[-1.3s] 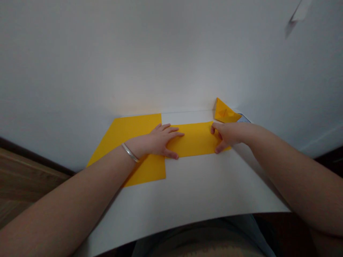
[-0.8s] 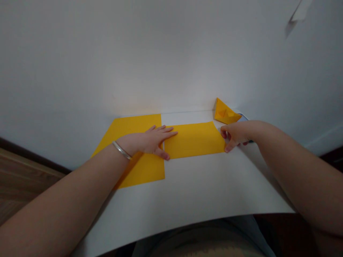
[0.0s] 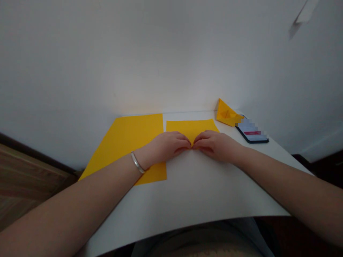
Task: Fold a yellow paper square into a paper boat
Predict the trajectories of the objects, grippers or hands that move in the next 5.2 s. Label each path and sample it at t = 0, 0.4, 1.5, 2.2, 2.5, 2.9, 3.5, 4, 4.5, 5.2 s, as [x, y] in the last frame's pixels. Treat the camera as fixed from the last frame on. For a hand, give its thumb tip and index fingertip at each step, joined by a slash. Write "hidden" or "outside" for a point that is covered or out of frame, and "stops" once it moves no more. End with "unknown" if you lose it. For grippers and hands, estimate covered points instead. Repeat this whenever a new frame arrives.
left hand: [186, 148]/[190, 149] [187, 148]/[189, 148] [181, 152]/[181, 155] [169, 154]/[172, 152] [166, 154]/[170, 151] [173, 151]/[171, 149] [184, 148]/[183, 145] [188, 149]/[191, 138] [185, 148]/[190, 141] [187, 150]/[188, 145]
right hand: [200, 148]/[193, 150] [197, 147]/[192, 149] [223, 147]/[225, 150] [224, 147]/[228, 149] [227, 146]/[229, 147] [226, 145]/[227, 147] [220, 142]/[219, 144] [205, 145]/[208, 148] [221, 139]/[217, 140] [214, 140]/[215, 142]

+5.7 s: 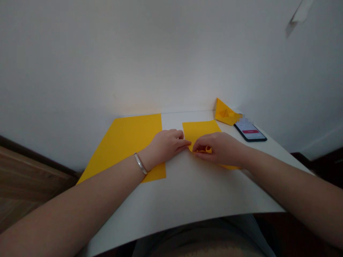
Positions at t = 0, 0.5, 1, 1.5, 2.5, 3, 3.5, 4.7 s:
folded yellow paper sheet: [203, 134] [196, 138] [199, 140] [196, 136] [196, 144] [198, 143] [201, 145] [201, 146]
left hand: [187, 148]/[189, 145] [186, 144]/[186, 148] [183, 138]/[173, 145] [181, 135]/[180, 126] [179, 141]/[175, 133] [184, 134]/[181, 129] [189, 129]/[189, 130] [188, 129]/[190, 129]
right hand: [197, 152]/[196, 152] [206, 150]/[204, 147] [207, 137]/[211, 137] [204, 135]/[205, 129] [202, 140]/[201, 135] [203, 135]/[198, 127] [199, 129]/[193, 128] [199, 129]/[190, 126]

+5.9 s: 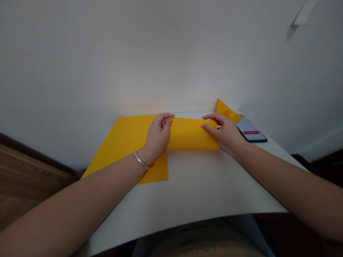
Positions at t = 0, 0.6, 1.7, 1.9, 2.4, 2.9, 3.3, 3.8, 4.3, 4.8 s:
left hand: [171, 121]/[174, 117] [172, 121]/[174, 119] [175, 127]/[177, 124] [175, 128]/[178, 125] [174, 130]/[178, 129] [177, 133]/[179, 132] [177, 132]/[179, 132] [183, 142]/[179, 132] [182, 142]/[184, 135] [184, 147]/[185, 135]
right hand: [203, 126]/[202, 120] [204, 124]/[203, 119] [203, 127]/[201, 122] [203, 126]/[202, 121] [204, 129]/[200, 126] [204, 129]/[200, 126] [203, 130]/[199, 130] [199, 138]/[200, 130] [199, 139]/[195, 137] [198, 144]/[194, 141]

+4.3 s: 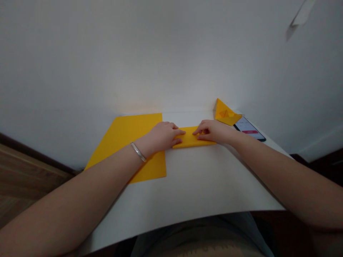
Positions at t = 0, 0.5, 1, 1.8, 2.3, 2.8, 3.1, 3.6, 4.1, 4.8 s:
left hand: [181, 140]/[183, 133] [183, 145]/[184, 133] [180, 147]/[184, 132] [184, 144]/[185, 131] [186, 146]/[184, 132] [189, 145]/[185, 132] [189, 147]/[184, 132] [186, 148]/[184, 132] [181, 150]/[184, 132] [176, 150]/[180, 132]
right hand: [198, 137]/[193, 135] [197, 142]/[193, 139] [197, 143]/[193, 140] [195, 142]/[192, 139] [190, 146]/[193, 139] [189, 143]/[194, 138] [188, 146]/[193, 137] [194, 147]/[197, 137] [204, 147]/[207, 137] [212, 147]/[216, 140]

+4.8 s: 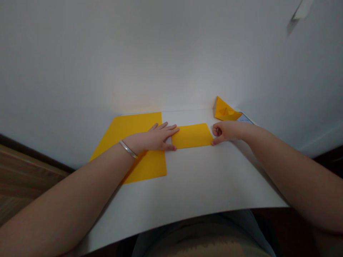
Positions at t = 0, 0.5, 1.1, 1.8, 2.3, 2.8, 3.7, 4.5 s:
folded yellow paper sheet: [192, 136] [190, 132] [191, 124] [192, 128] [192, 131] [193, 131] [187, 125] [189, 129]
left hand: [176, 148]/[179, 130] [176, 142]/[174, 127] [182, 138]/[186, 141] [176, 140]/[179, 144] [173, 142]/[175, 146] [170, 140]/[175, 144] [177, 131]/[174, 120] [179, 134]/[183, 127]
right hand: [212, 144]/[217, 137] [212, 136]/[214, 135] [195, 139]/[187, 140] [208, 134]/[207, 139] [219, 133]/[219, 137] [222, 133]/[220, 137] [201, 132]/[194, 123] [202, 147]/[191, 144]

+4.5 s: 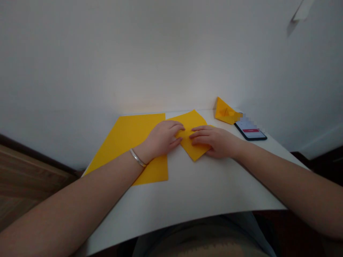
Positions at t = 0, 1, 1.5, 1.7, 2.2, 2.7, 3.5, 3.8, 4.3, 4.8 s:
left hand: [181, 138]/[185, 131] [170, 128]/[176, 118] [167, 132]/[174, 126] [172, 130]/[175, 127] [187, 151]/[186, 151] [187, 151]/[186, 151] [191, 147]/[195, 145] [192, 146]/[195, 142] [195, 155]/[200, 149] [194, 155]/[201, 148]
right hand: [203, 150]/[192, 147] [209, 150]/[204, 151] [209, 151]/[213, 151] [207, 148]/[205, 149] [205, 139]/[211, 142] [203, 136]/[208, 139] [205, 135]/[202, 134] stops

